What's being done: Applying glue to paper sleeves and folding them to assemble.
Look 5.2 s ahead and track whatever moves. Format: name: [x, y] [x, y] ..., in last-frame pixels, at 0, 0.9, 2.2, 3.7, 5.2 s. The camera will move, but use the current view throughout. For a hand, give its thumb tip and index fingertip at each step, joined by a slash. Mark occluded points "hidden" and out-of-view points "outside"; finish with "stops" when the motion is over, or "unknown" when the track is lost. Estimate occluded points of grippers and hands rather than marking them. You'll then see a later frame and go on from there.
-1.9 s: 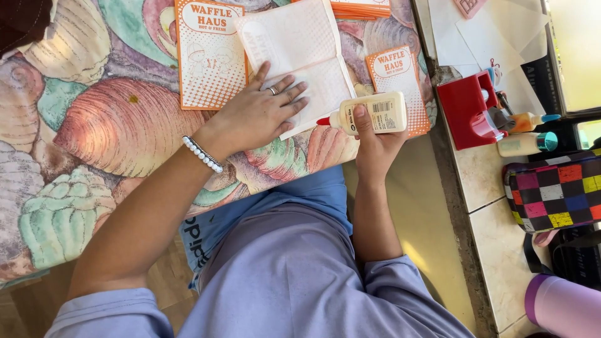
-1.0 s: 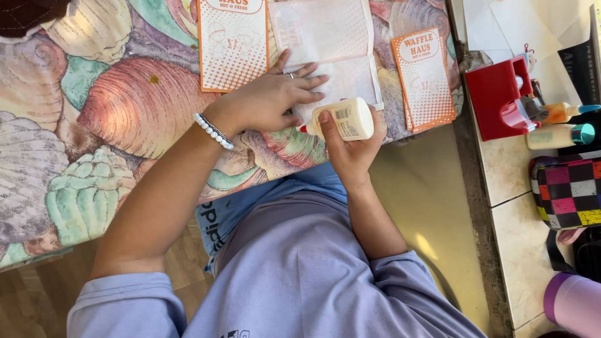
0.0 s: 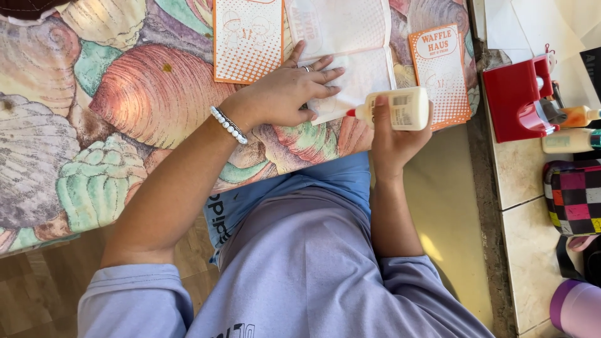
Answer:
white glue bottle with red tip: [396, 109] [407, 107] [436, 101] [513, 182] [536, 176]
orange and white Waffle Haus paper sleeve: [340, 51] [340, 54] [342, 54] [324, 51] [360, 88]
left hand: [311, 114]/[340, 92] [308, 117]/[337, 90] [307, 116]/[337, 92] [302, 30]/outside [338, 91]/[338, 62]
right hand: [378, 96]/[397, 99] [392, 96]/[409, 99] [429, 87]/[454, 86] [511, 168]/[523, 180] [579, 174]/[563, 177]

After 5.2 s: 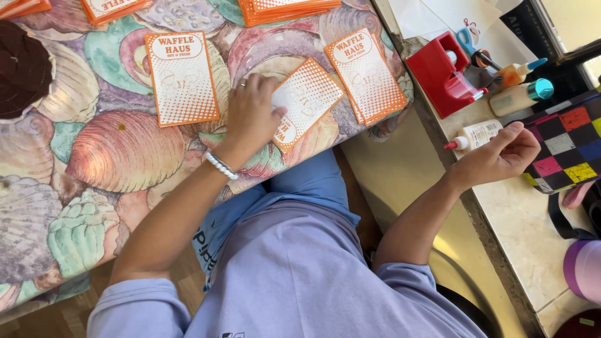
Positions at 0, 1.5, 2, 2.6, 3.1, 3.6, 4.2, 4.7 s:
orange and white Waffle Haus paper sleeve: [302, 101] [301, 141] [296, 142] [270, 135] [267, 132] [229, 138] [224, 142] [237, 140]
left hand: [283, 108]/[275, 84] [270, 129]/[270, 126] [262, 126]/[264, 128] [257, 132]/[259, 127] [247, 134]/[248, 131] [130, 156]/[132, 117] [182, 131]/[174, 130] [175, 130]/[178, 128]
right hand: [520, 127]/[509, 134] [336, 118]/[383, 79] [336, 115]/[367, 81] [272, 139]/[275, 113] [292, 116]/[297, 116] [271, 132]/[272, 69] [302, 103]/[325, 49] [308, 86]/[330, 47]

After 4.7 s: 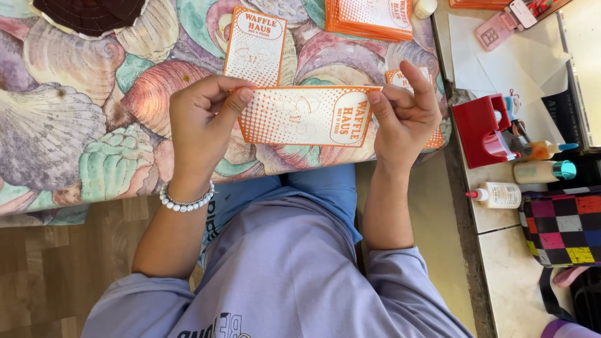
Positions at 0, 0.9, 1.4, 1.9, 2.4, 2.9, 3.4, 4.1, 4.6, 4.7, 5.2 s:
orange and white Waffle Haus paper sleeve: [306, 115] [327, 140] [323, 141] [327, 142] [375, 145] [413, 111] [411, 105] stops
orange and white Waffle Haus paper sleeve: [254, 51] [254, 51] [254, 51] [254, 51] [254, 51] [254, 51] [254, 51] [298, 65] [309, 68] [304, 71] [323, 71]
left hand: [251, 89]/[251, 89] [298, 164]/[298, 132] [292, 168]/[288, 132] [290, 169]/[288, 132] [286, 147]/[280, 129] [226, 100]/[231, 91] [233, 82]/[231, 89] [291, 101]/[282, 89] [295, 89]/[301, 72] [292, 91]/[304, 83] [290, 98]/[291, 101]
right hand: [373, 92]/[405, 65] [346, 119]/[352, 101] [336, 131]/[331, 111] [374, 134]/[386, 113] [394, 138]/[423, 98] [419, 81]/[427, 44] [297, 109]/[303, 76] [309, 109]/[323, 96] [319, 107]/[331, 105] [326, 105]/[336, 104] [359, 98]/[366, 95]

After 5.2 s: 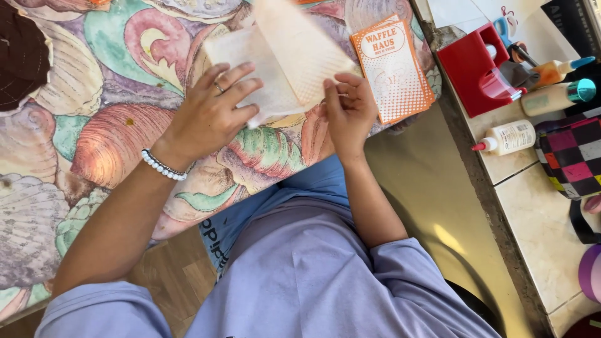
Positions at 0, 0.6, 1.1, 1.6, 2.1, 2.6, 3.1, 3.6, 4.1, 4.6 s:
white glue bottle with red tip: [509, 138] [509, 138] [502, 140] [489, 128] [331, 126] [305, 110] [309, 108] [319, 99] [329, 95] [336, 92]
orange and white Waffle Haus paper sleeve: [280, 66] [280, 68] [281, 70] [292, 66] stops
left hand: [254, 109]/[256, 111] [259, 126]/[269, 99] [277, 120]/[297, 88] [268, 121]/[273, 83] [274, 127]/[278, 90] [277, 129]/[276, 84] stops
right hand: [329, 84]/[337, 78] [517, 135]/[530, 149] [496, 131]/[530, 132] [478, 128]/[493, 103] [331, 123]/[346, 109] [304, 105]/[319, 95] [311, 103]/[321, 97] [329, 88]/[339, 83] [342, 84]/[347, 82] [352, 80]/[357, 74]

